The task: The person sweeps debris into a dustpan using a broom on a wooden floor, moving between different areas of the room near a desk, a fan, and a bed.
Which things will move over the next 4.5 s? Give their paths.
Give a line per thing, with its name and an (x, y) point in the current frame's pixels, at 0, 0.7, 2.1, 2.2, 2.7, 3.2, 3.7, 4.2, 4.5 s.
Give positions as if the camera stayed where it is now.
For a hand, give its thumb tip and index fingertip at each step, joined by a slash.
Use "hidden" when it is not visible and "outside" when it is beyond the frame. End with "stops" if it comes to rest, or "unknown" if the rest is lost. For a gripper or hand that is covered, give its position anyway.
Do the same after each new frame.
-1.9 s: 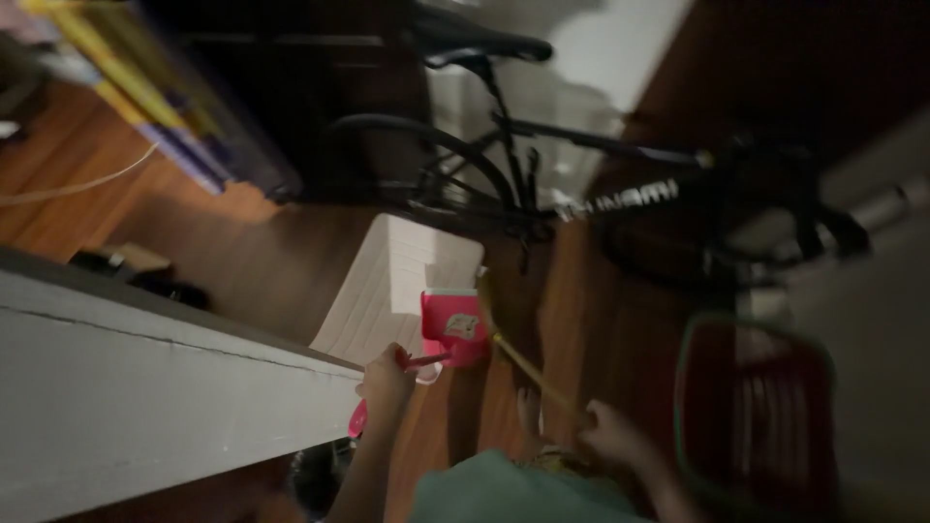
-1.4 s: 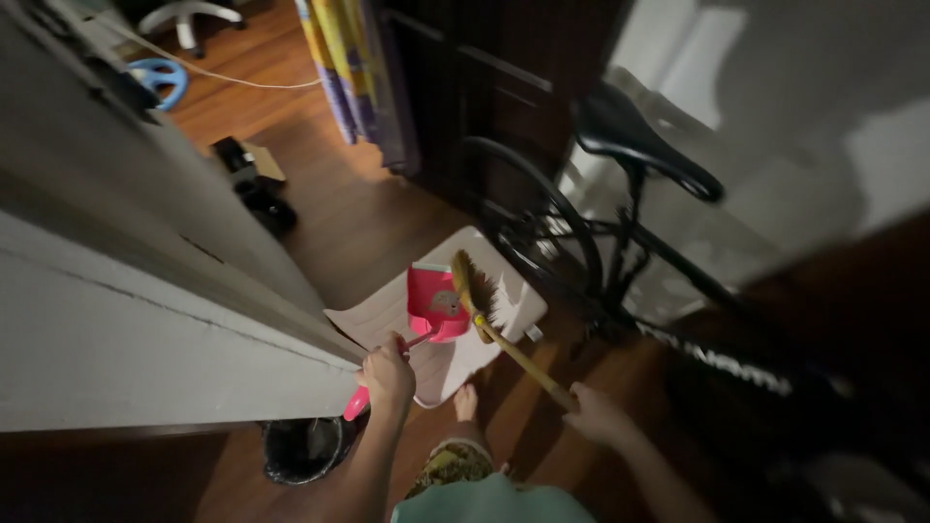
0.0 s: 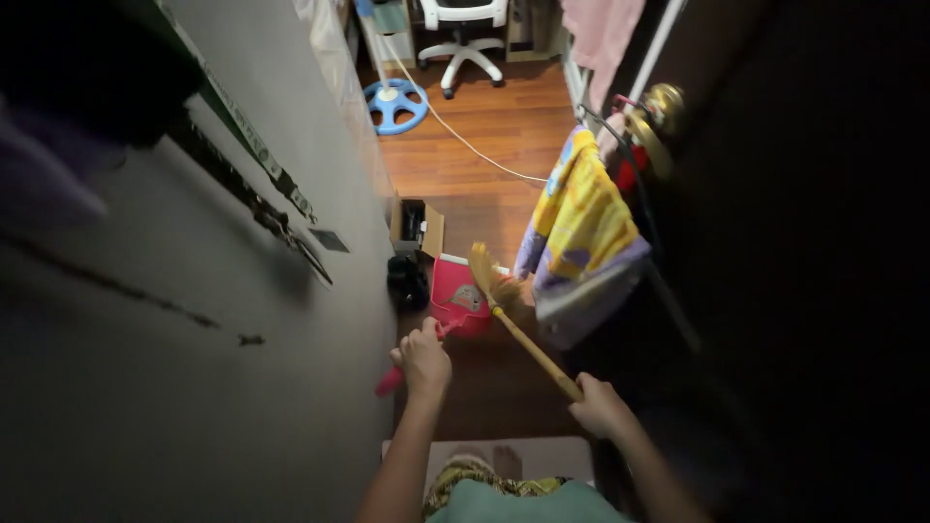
pink long-handled dustpan: (459, 301) (442, 164) (482, 15) (477, 12) (451, 8) stops
yellow straw broom: (498, 311) (479, 180) (527, 42) (525, 39) (528, 35) (541, 28) (508, 41) (479, 37) (505, 22)
left hand: (436, 343)/(437, 333) (422, 178)/(427, 173) (453, 12)/(458, 11) (452, 6)/(456, 6) (440, 4)/(438, 1) (423, 10)/(425, 11) stops
right hand: (570, 406)/(575, 389) (518, 241)/(529, 241) (535, 79)/(543, 86) (534, 74)/(544, 79) (544, 61)/(556, 64) (556, 45)/(558, 49) (534, 49)/(533, 52) (536, 38)/(531, 40) (562, 21)/(561, 23)

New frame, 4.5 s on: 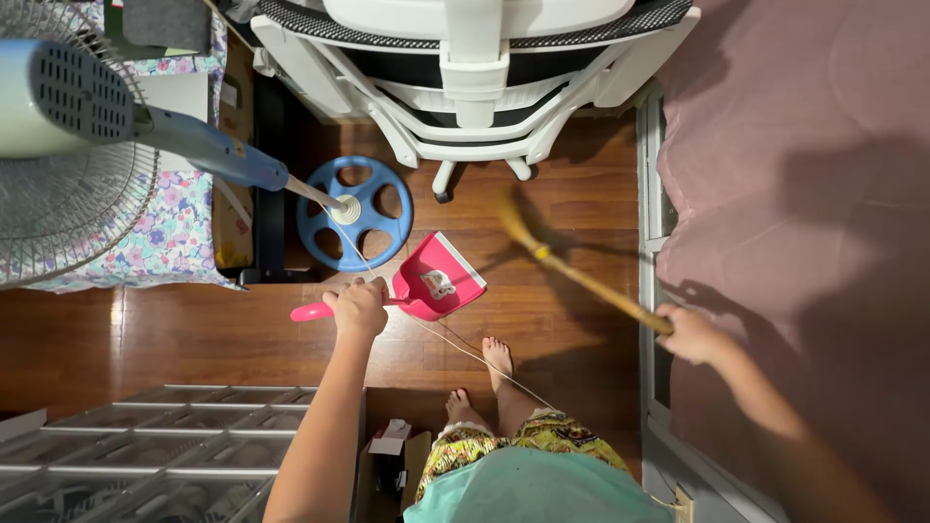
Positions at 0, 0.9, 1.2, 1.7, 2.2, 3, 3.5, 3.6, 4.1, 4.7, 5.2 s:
pink long-handled dustpan: (430, 285) (411, 290) (407, 301) (407, 302) (414, 305) (413, 306) (420, 300) (420, 300) (421, 297) stops
yellow straw broom: (543, 254) (514, 281) (465, 303) (538, 265) (581, 269) (472, 307) (558, 238) (571, 236) (530, 265) (488, 298) (540, 226)
left hand: (371, 306)/(381, 299) (376, 301)/(381, 288) (376, 301)/(379, 283) (370, 308)/(375, 286) (365, 313)/(371, 290) (367, 308)/(374, 292) (369, 313)/(376, 296) (369, 314)/(376, 297) (370, 314)/(378, 298) (373, 314)/(377, 298) (352, 328)/(359, 319)
right hand: (661, 340)/(656, 320) (577, 336)/(569, 317) (566, 357)/(558, 341) (637, 326)/(631, 307) (606, 313)/(610, 309) (586, 340)/(577, 319) (639, 287)/(637, 261) (640, 281)/(637, 258) (593, 307)/(586, 296) (621, 324)/(610, 305) (642, 269)/(633, 259)

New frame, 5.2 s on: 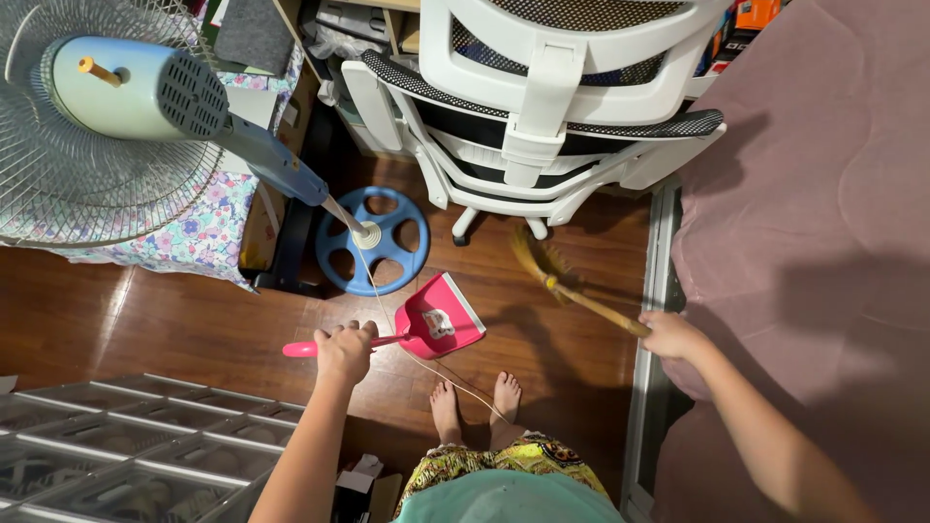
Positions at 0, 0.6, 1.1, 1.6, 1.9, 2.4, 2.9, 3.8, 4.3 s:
yellow straw broom: (554, 283) (506, 296) (494, 328) (616, 327) (580, 330) (468, 347) (531, 333) (520, 345) (509, 329)
left hand: (361, 346)/(369, 338) (356, 338)/(363, 327) (355, 333)/(366, 327) (337, 338)/(348, 334) (351, 335)/(360, 338) (368, 331)/(373, 335) (365, 332)/(373, 338) (365, 331)/(373, 335) (358, 336)/(368, 338)
right hand: (646, 342)/(638, 332) (577, 335)/(566, 327) (621, 387)/(608, 362) (674, 390)/(673, 379) (632, 393)/(636, 383) (551, 422)/(549, 404) (658, 429)/(652, 404) (571, 418)/(571, 398) (640, 417)/(631, 393)

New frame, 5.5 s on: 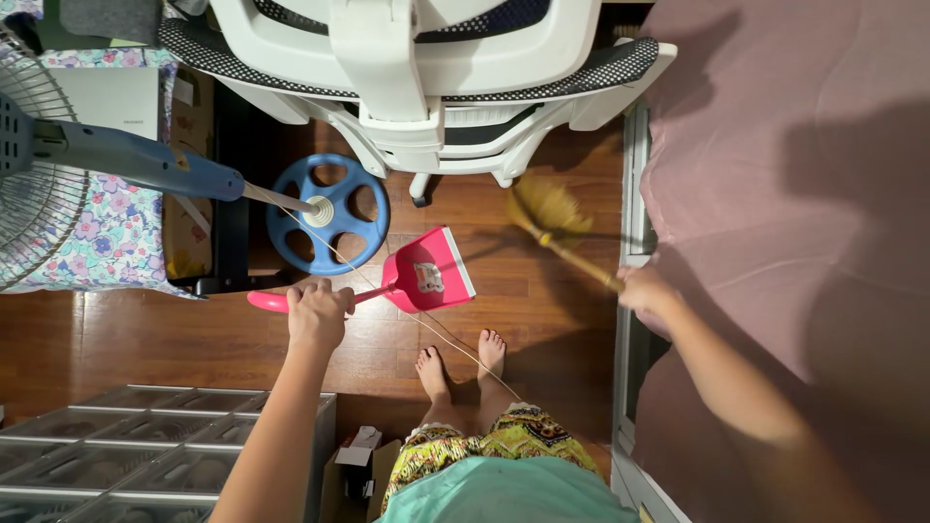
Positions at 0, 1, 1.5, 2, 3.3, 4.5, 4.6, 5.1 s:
pink long-handled dustpan: (420, 276) (412, 293) (410, 295) (406, 299) (394, 313) (387, 314) stops
yellow straw broom: (546, 240) (582, 277) (523, 295) (453, 309) (493, 321) (554, 309) (529, 312) (428, 318)
left hand: (336, 312)/(347, 312) (355, 303)/(361, 303) (356, 295)/(359, 293) (353, 304)/(358, 303) (320, 331)/(322, 330) (314, 325)/(312, 322) stops
right hand: (627, 296)/(617, 284) (668, 362)/(667, 339) (575, 358)/(573, 336) (568, 382)/(562, 361) (550, 390)/(545, 370) (598, 367)/(605, 354) (576, 372)/(578, 355) (520, 381)/(519, 357)

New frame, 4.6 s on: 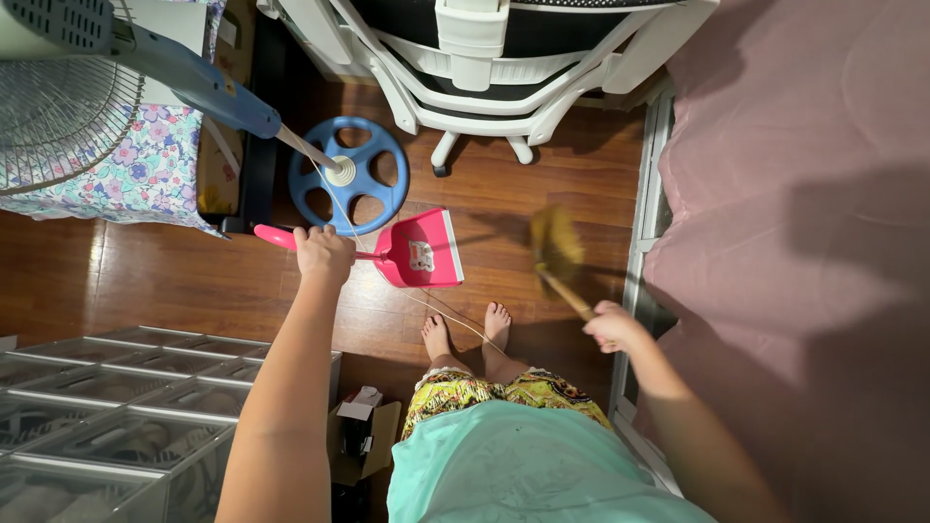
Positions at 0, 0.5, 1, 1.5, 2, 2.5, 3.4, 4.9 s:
pink long-handled dustpan: (411, 254) (407, 251) (412, 250) (402, 251) (391, 251) (396, 251) (423, 251) (425, 259)
yellow straw broom: (545, 272) (449, 264) (552, 263) (570, 285) (452, 267) (476, 267) (543, 401) (584, 359)
left hand: (340, 254)/(340, 252) (336, 256)/(336, 254) (344, 255)/(345, 256) (338, 255)/(343, 255) (338, 263)/(339, 249) (328, 231)/(330, 233) (355, 213)/(362, 215) (375, 235)/(381, 235)
right hand: (587, 331)/(589, 316) (534, 330)/(533, 310) (628, 345)/(632, 337) (596, 352)/(602, 345) (484, 347)/(489, 334) (506, 404)/(522, 388) (525, 456)/(530, 455) (581, 440)/(594, 429)

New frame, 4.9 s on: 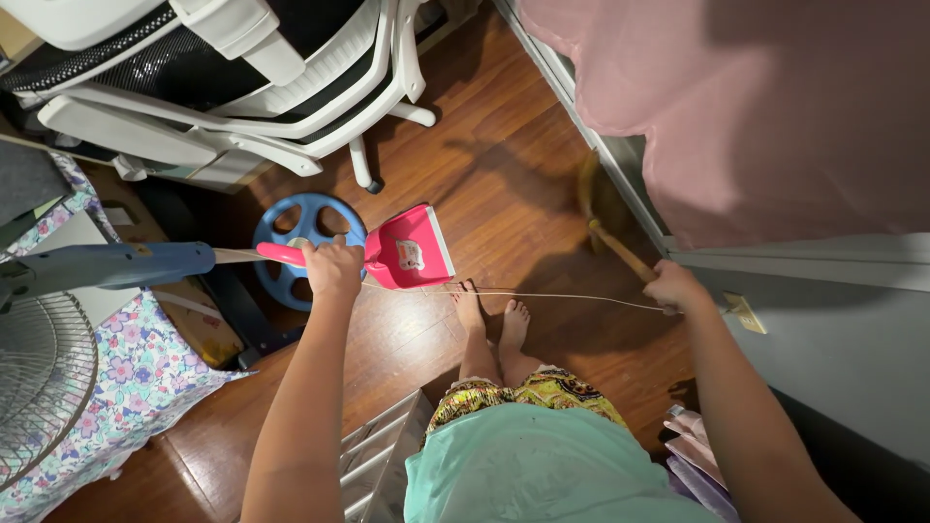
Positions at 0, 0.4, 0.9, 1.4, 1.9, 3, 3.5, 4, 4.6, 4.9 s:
pink long-handled dustpan: (401, 253) (399, 253) (398, 255) (399, 253) (400, 251) (400, 285) (387, 305) (375, 309) (366, 315) (364, 315)
yellow straw broom: (596, 227) (509, 250) (438, 254) (569, 219) (531, 241) (562, 228) (577, 242) (467, 289) (441, 274) (537, 234)
left hand: (346, 265)/(352, 263) (348, 264)/(354, 260) (346, 265)/(353, 262) (343, 268)/(350, 266) (347, 266)/(354, 263) (309, 330)/(322, 327) (307, 341)/(316, 341) (319, 334)/(325, 330) (319, 346)/(325, 340) (322, 349)/(327, 341)
right hand: (645, 290)/(650, 273) (570, 312)/(571, 291) (555, 320)/(550, 302) (649, 293)/(654, 275) (580, 308)/(582, 288) (655, 309)/(658, 285) (639, 307)/(642, 288) (538, 344)/(535, 321) (589, 316)/(580, 296) (628, 293)/(630, 270)

